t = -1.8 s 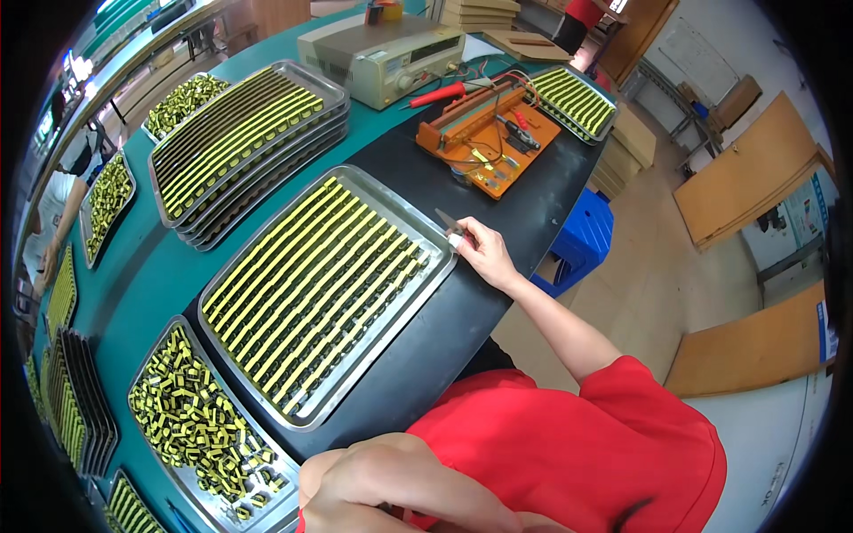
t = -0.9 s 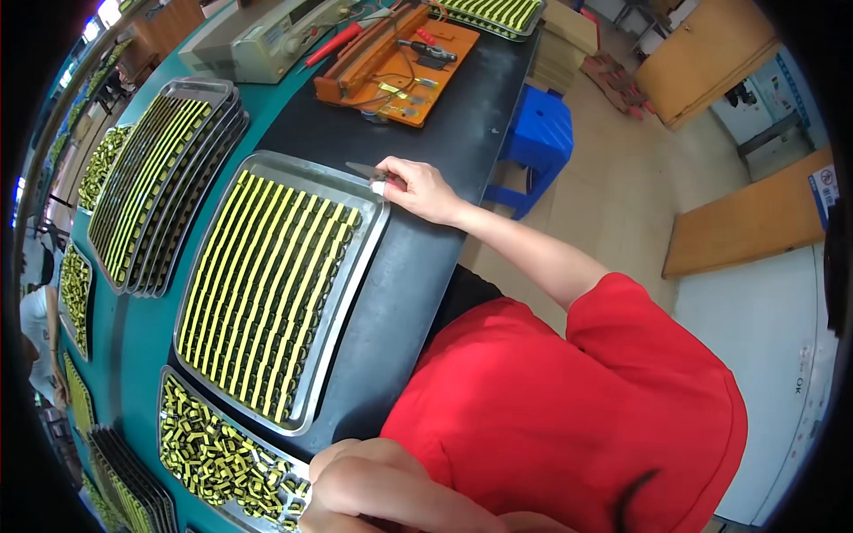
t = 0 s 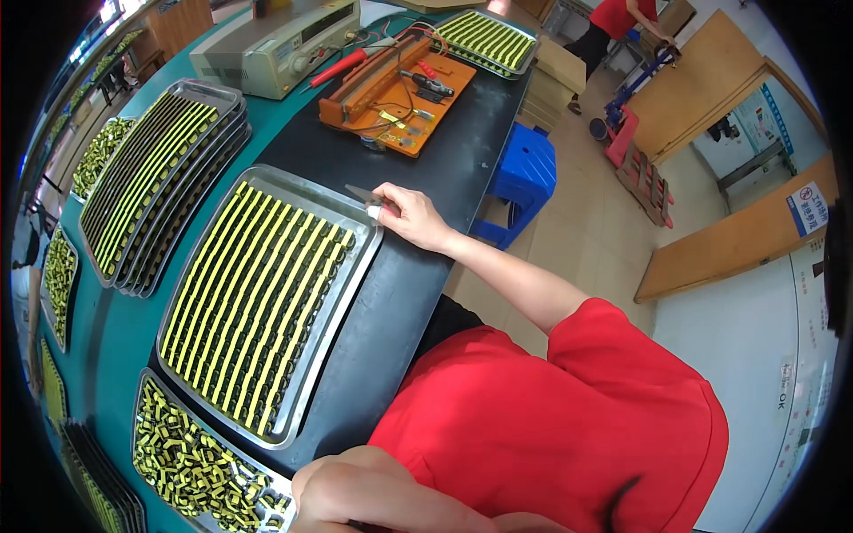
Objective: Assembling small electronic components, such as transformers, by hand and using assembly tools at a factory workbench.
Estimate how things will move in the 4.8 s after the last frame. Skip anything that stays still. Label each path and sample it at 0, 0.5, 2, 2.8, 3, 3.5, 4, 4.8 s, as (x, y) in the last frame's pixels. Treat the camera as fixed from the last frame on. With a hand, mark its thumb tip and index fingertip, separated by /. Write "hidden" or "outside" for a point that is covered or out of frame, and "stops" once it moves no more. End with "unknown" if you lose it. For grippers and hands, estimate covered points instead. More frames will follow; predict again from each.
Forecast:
red-handled pliers: (373, 200) (371, 200) (380, 187) (380, 172) (380, 169) (386, 169) (395, 161) (428, 139)
small yellow and black transformer: outside outside outside outside outside outside outside (263, 507)
left hand: outside outside outside (301, 478)/(257, 526) (267, 379)/(231, 352) (290, 514)/(281, 508) outside (270, 487)/(248, 496)
right hand: (373, 211)/(376, 200) (372, 212)/(374, 199) (387, 198)/(385, 192) (388, 186)/(381, 190) (390, 183)/(380, 185) (398, 185)/(386, 184) (402, 176)/(389, 175) (427, 148)/(408, 150)

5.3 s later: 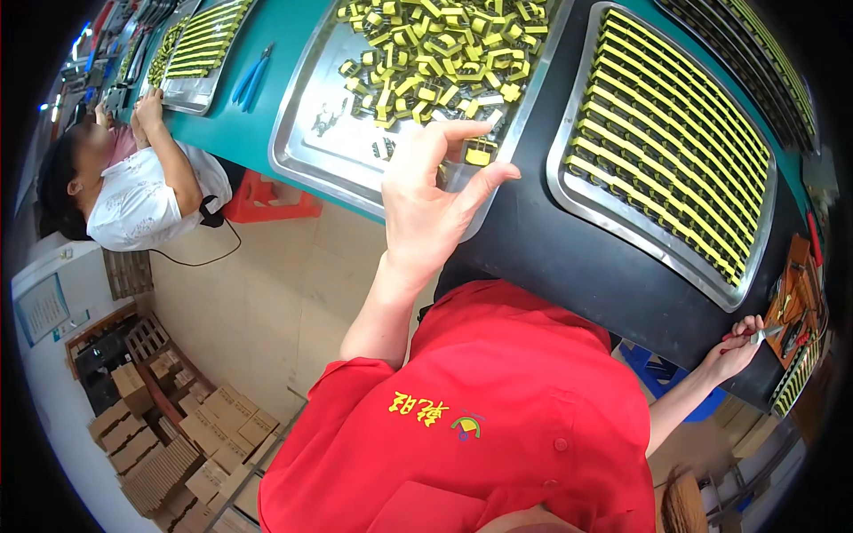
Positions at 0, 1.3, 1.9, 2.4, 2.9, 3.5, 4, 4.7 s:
red-handled pliers: (760, 336) (635, 293) (623, 286) (605, 283) (610, 301) (636, 222) (607, 200) (603, 192)
small square metal plate: hidden (547, 248) (565, 269) (566, 275) (533, 260) (493, 241) (384, 220) (483, 218)
small yellow and black transformer: (478, 155) (611, 294) (589, 282) (577, 280) (582, 279) (601, 211) (580, 191) (583, 187)
left hand: (508, 167)/(483, 127) (517, 163)/(590, 165) (521, 167)/(627, 184) (541, 197)/(625, 186) (560, 251)/(564, 197) (548, 241)/(533, 172) (420, 197)/(392, 150) (515, 209)/(524, 188)
right hand: (758, 335)/(756, 315) (591, 304)/(609, 266) (580, 295)/(605, 272) (582, 291)/(595, 269) (575, 286)/(592, 267) (606, 231)/(619, 204) (602, 213)/(605, 181) (605, 208)/(606, 179)

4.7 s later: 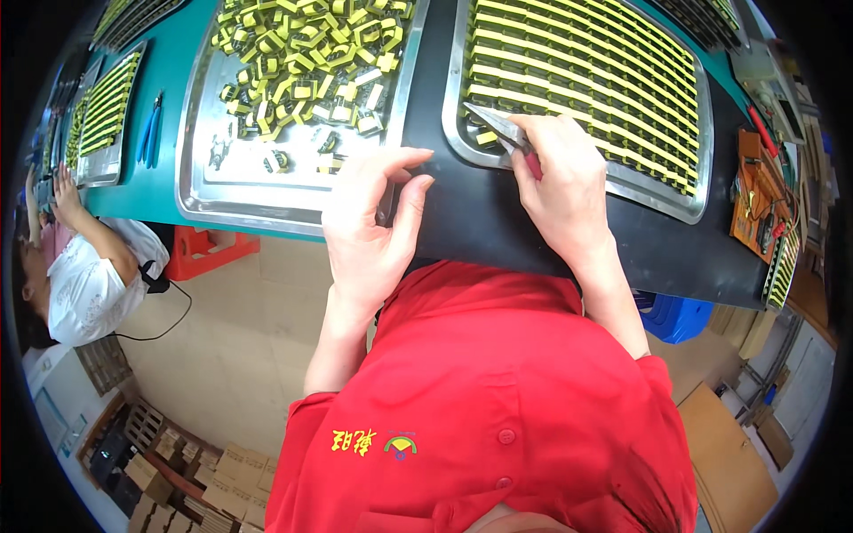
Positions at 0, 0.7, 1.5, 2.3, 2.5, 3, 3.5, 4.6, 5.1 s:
red-handled pliers: (513, 136) (520, 145) (559, 211) (520, 194) (521, 189) (515, 186) (523, 183) (532, 236) (508, 238)
small square metal plate: (388, 203) (353, 207) (315, 213) hidden hidden hidden hidden (444, 225) (439, 226)
small yellow and black transformer: (331, 164) (331, 164) (348, 176) (491, 207) (493, 206) (486, 206) (494, 205) (474, 229) (455, 232)
left hand: (420, 182)/(421, 157) (446, 174)/(449, 145) (364, 184)/(340, 153) (499, 229)/(478, 181) (495, 224)/(479, 175) (494, 226)/(473, 176) (496, 228)/(484, 170) (350, 147)/(488, 114) (339, 181)/(487, 118)
right hand: (522, 152)/(512, 120) (526, 161)/(521, 127) (534, 213)/(521, 196) (537, 195)/(471, 190) (541, 194)/(474, 188) (522, 198)/(463, 186) (534, 201)/(467, 191) (495, 243)/(487, 208) (485, 240)/(470, 212)

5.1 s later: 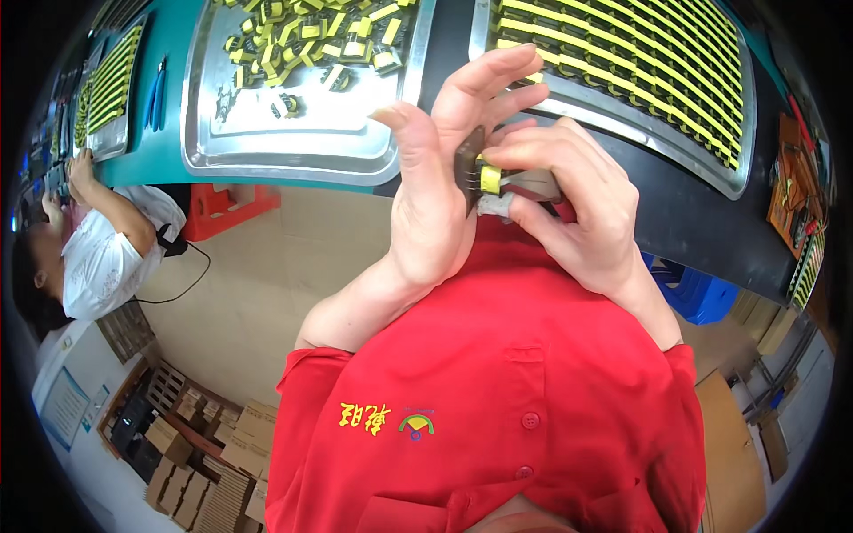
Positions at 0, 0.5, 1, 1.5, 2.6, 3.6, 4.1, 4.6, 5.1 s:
red-handled pliers: (546, 189) (603, 204) (643, 171) (632, 165) (619, 127) (558, 154) (600, 139) (578, 170) (555, 195)
small square metal plate: (469, 168) hidden hidden hidden hidden (416, 184) (440, 183) (462, 182) (463, 183)
small yellow and black transformer: (488, 177) (535, 185) (574, 163) (565, 148) (560, 85) stops
small yellow and black transformer: (287, 105) (287, 105) (287, 105) (287, 105) (287, 105) (498, 158) (541, 186) (502, 182) (491, 188)
left hand: (349, 111)/(525, 52) (454, 97)/(467, 47) (546, 150)/(561, 133) (550, 174)/(541, 107) (311, 121)/(278, 97) (473, 157)/(499, 137) (439, 130)/(488, 89) (349, 88)/(499, 44) (322, 141)/(510, 50)
right hand: (520, 190)/(505, 156) (542, 202)/(555, 165) (561, 183)/(581, 146) (576, 171)/(584, 129) (607, 127)/(602, 88) (535, 180)/(498, 150) (539, 215)/(538, 155) (517, 200)/(526, 165) (516, 202)/(518, 168)

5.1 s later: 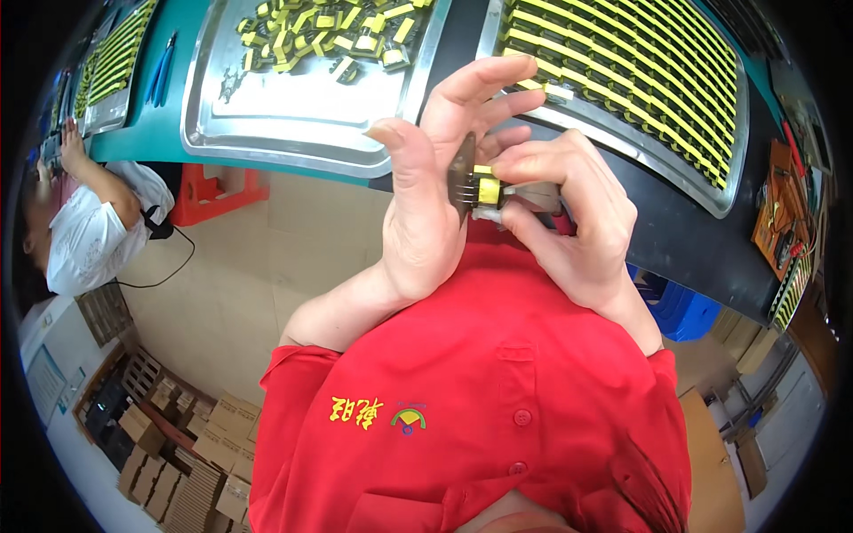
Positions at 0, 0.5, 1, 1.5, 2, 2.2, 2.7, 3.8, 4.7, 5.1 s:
red-handled pliers: (546, 200) (607, 211) (607, 183) (598, 117) (601, 135) (646, 195) (612, 204) (614, 169) (634, 187) (609, 211)
small square metal plate: (461, 179) (481, 172) (495, 167) hidden hidden hidden hidden hidden hidden hidden
small yellow and black transformer: (485, 189) (544, 181) (553, 163) (570, 137) (585, 114) stops
small yellow and black transformer: (345, 69) (345, 69) (345, 69) (345, 69) (345, 69) (345, 69) (360, 79) (413, 87) (346, 91) (344, 122)
left hand: (332, 123)/(516, 59) (459, 121)/(452, 55) (560, 180)/(547, 94) (517, 93)/(523, 77) (512, 100)/(516, 80) (441, 96)/(435, 78) (364, 94)/(346, 70) (426, 94)/(419, 64) (359, 95)/(356, 68) (352, 124)/(353, 105)
right hand: (507, 205)/(513, 171) (534, 198)/(558, 173) (562, 192)/(568, 149) (601, 133)/(598, 94) (603, 148)/(604, 113) (633, 182)/(633, 152) (592, 197)/(586, 171) (589, 173)/(581, 160) (612, 176)/(603, 168) (597, 202)/(587, 190)

